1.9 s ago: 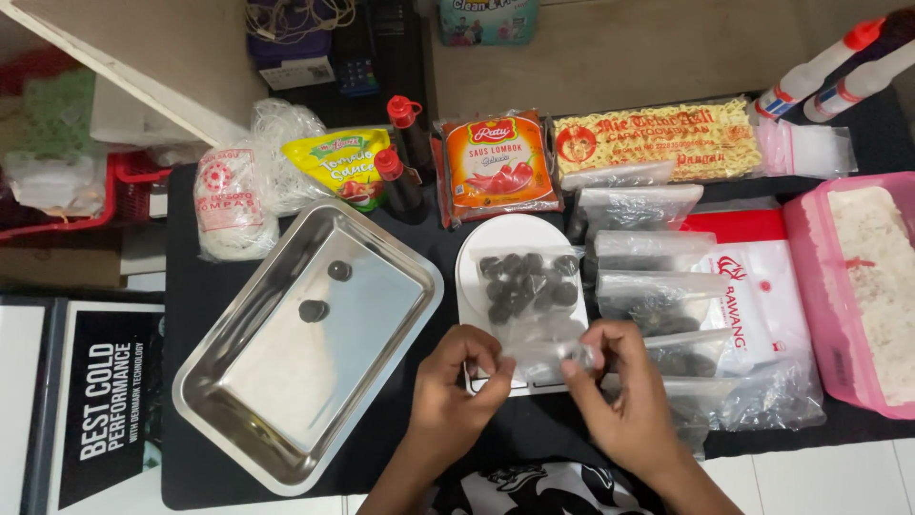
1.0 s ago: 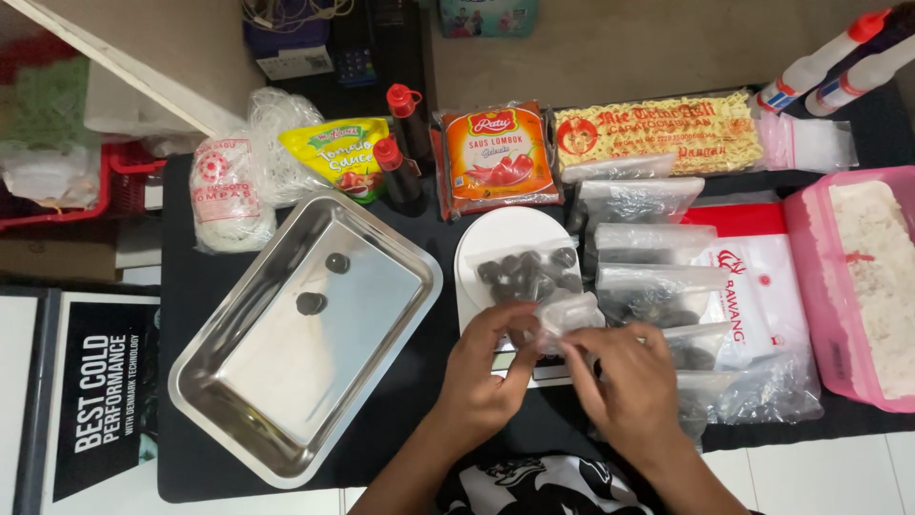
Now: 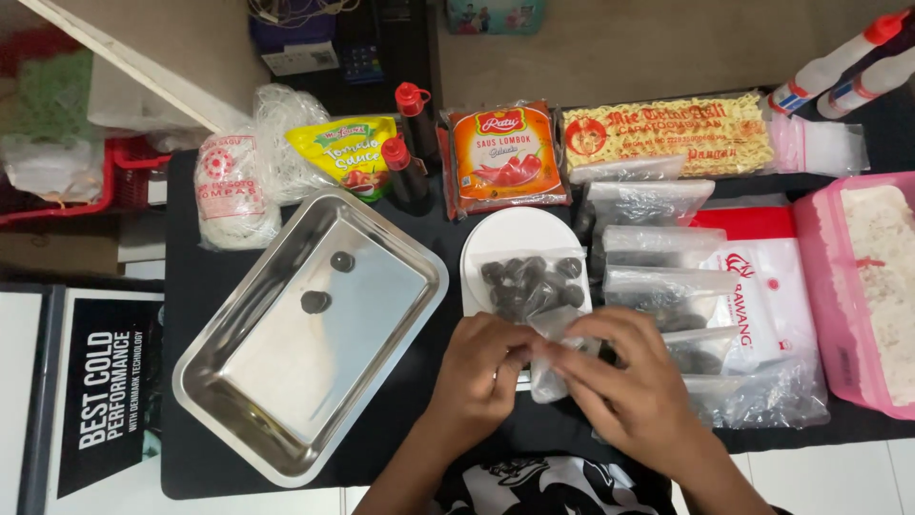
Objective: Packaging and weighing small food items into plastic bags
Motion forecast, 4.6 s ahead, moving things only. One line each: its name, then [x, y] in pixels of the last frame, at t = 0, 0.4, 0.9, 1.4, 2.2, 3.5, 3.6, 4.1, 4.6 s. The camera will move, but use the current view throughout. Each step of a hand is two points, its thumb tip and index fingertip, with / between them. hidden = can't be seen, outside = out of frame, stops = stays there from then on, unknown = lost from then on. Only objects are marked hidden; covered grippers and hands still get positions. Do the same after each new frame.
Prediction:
clear plastic bag of dark balls: [538, 303] [537, 304] [537, 312] [538, 342] [540, 317] [516, 342] [520, 347] [532, 339] [543, 340]
left hand: [517, 351]/[536, 344] [526, 361]/[540, 340] [514, 357]/[533, 348] [511, 365]/[549, 360] [507, 330]/[528, 303] [520, 413]/[519, 392] [490, 409]/[499, 387] [528, 369]/[520, 355] [542, 366]/[509, 361]
right hand: [565, 367]/[548, 346] [566, 379]/[567, 368] [564, 384]/[601, 396] [598, 393]/[603, 394] [641, 373]/[668, 304] [572, 428]/[574, 407] [592, 404]/[608, 393] [654, 374]/[675, 365] [633, 334]/[630, 340]

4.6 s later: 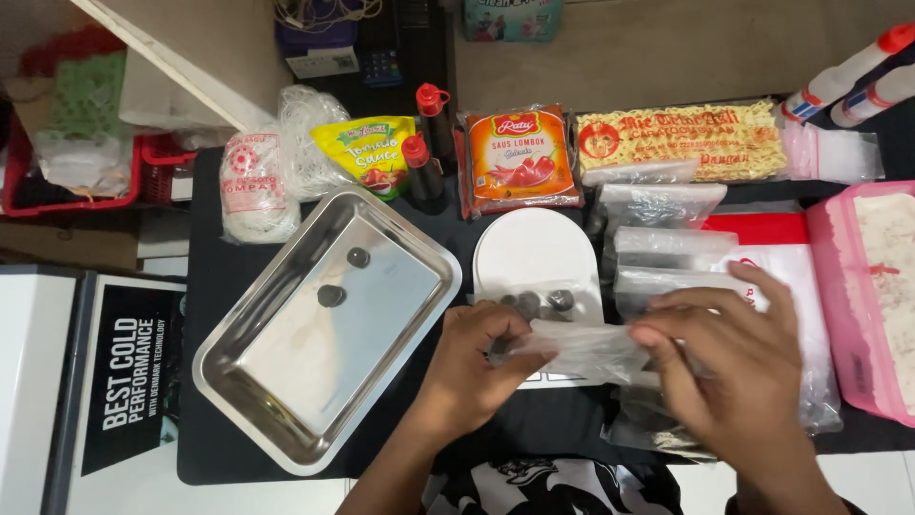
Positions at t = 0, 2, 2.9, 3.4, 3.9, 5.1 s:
clear plastic bag of dark balls: [555, 332] outside [584, 267] [553, 214] [546, 218] [521, 233]
left hand: [553, 358]/[521, 353] outside [544, 373]/[524, 252] [549, 339]/[537, 270] [538, 352]/[527, 280] [538, 353]/[521, 283]

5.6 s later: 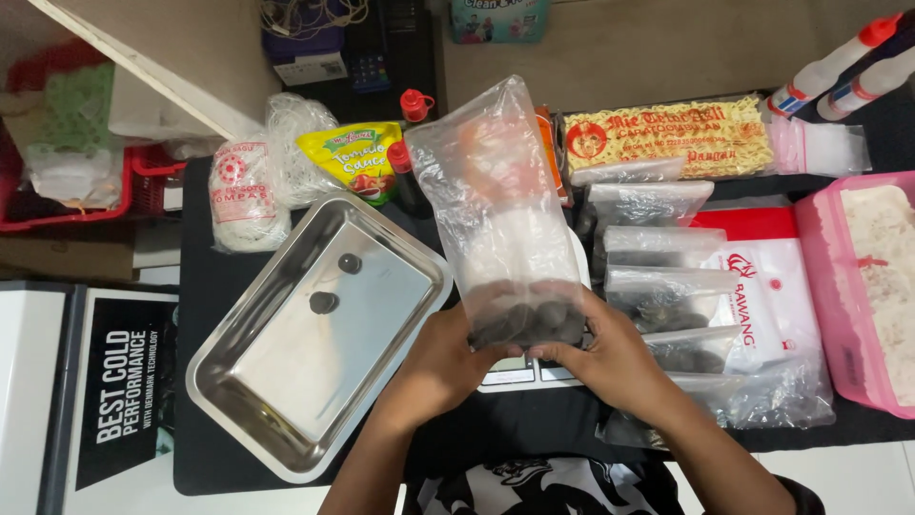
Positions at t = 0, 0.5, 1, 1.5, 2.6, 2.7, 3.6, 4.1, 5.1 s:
clear plastic bag of dark balls: [508, 240] [522, 240] [529, 271] [533, 270] [532, 268] [531, 268] [527, 253] [520, 243] [545, 252]
left hand: [522, 351]/[515, 294] [514, 353]/[510, 284] [514, 345]/[514, 301] [505, 330]/[508, 297] [473, 281]/[476, 278] [475, 279]/[479, 278] [479, 284]/[484, 286] [479, 260]/[464, 244] [518, 293]/[499, 272]
right hand: [534, 351]/[538, 287] [538, 355]/[541, 291] [548, 354]/[547, 291] [566, 327]/[552, 291] [587, 275]/[576, 274] [590, 268]/[586, 267] [572, 286]/[579, 286] [565, 271]/[581, 249] [585, 275]/[589, 244]

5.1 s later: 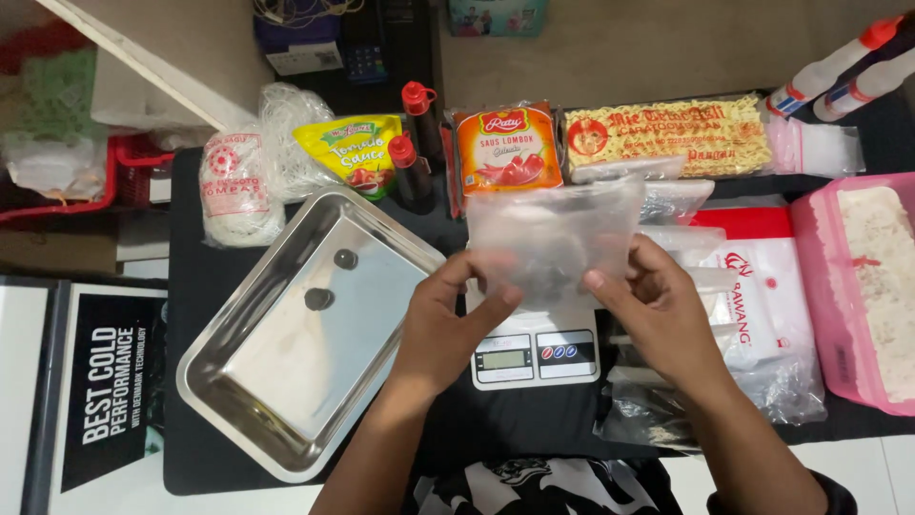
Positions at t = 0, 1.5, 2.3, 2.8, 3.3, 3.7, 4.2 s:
clear plastic bag of dark balls: [549, 250] [551, 294] [557, 278] [549, 278] [543, 278] [540, 280] [548, 279]
left hand: [523, 292]/[503, 270] [492, 336]/[498, 340] [503, 263]/[530, 267] [471, 260]/[507, 253] [483, 303]/[493, 278] [486, 284]/[487, 254] [548, 309]/[538, 242]
right hand: [588, 274]/[593, 243] [701, 324]/[690, 312] [690, 255]/[688, 233] [648, 267]/[629, 258] [636, 267]/[624, 252] [636, 295]/[616, 263] [631, 288]/[624, 278]

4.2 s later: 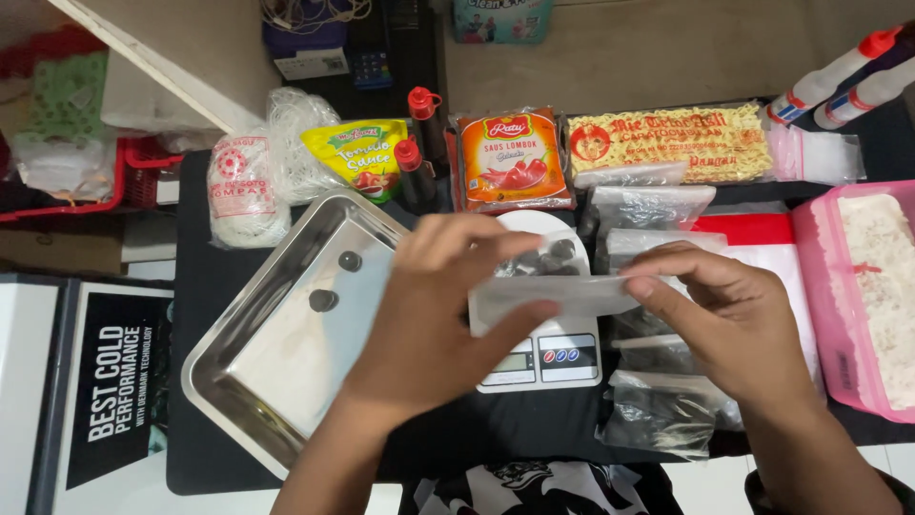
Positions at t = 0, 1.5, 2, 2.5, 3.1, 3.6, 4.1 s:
left hand: [550, 308]/[540, 242] [488, 289]/[487, 261] [472, 290]/[515, 287] [482, 296]/[495, 266] [480, 294]/[485, 277] [495, 316]/[506, 259] [503, 310]/[515, 292]
right hand: [632, 290]/[625, 280] [651, 272]/[652, 260] [645, 268]/[653, 244] [632, 281]/[618, 270] [635, 287]/[622, 276] [638, 286]/[634, 276] [635, 289]/[637, 258]

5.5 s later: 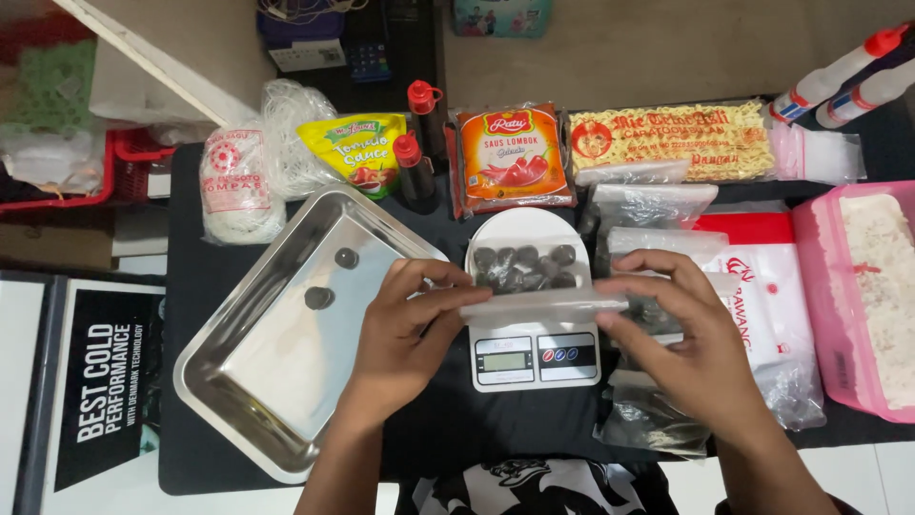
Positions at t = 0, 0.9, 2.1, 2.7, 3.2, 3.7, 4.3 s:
left hand: [460, 303]/[488, 288] [455, 309]/[483, 303] [481, 339]/[483, 323] [464, 327]/[485, 333] [475, 327]/[489, 314] [503, 341]/[504, 324] [509, 330]/[514, 320]
right hand: [604, 319]/[600, 286] [618, 290]/[616, 266] [616, 331]/[602, 316] [614, 321]/[621, 309] [609, 338]/[604, 304] [616, 325]/[608, 323] [616, 319]/[611, 316]

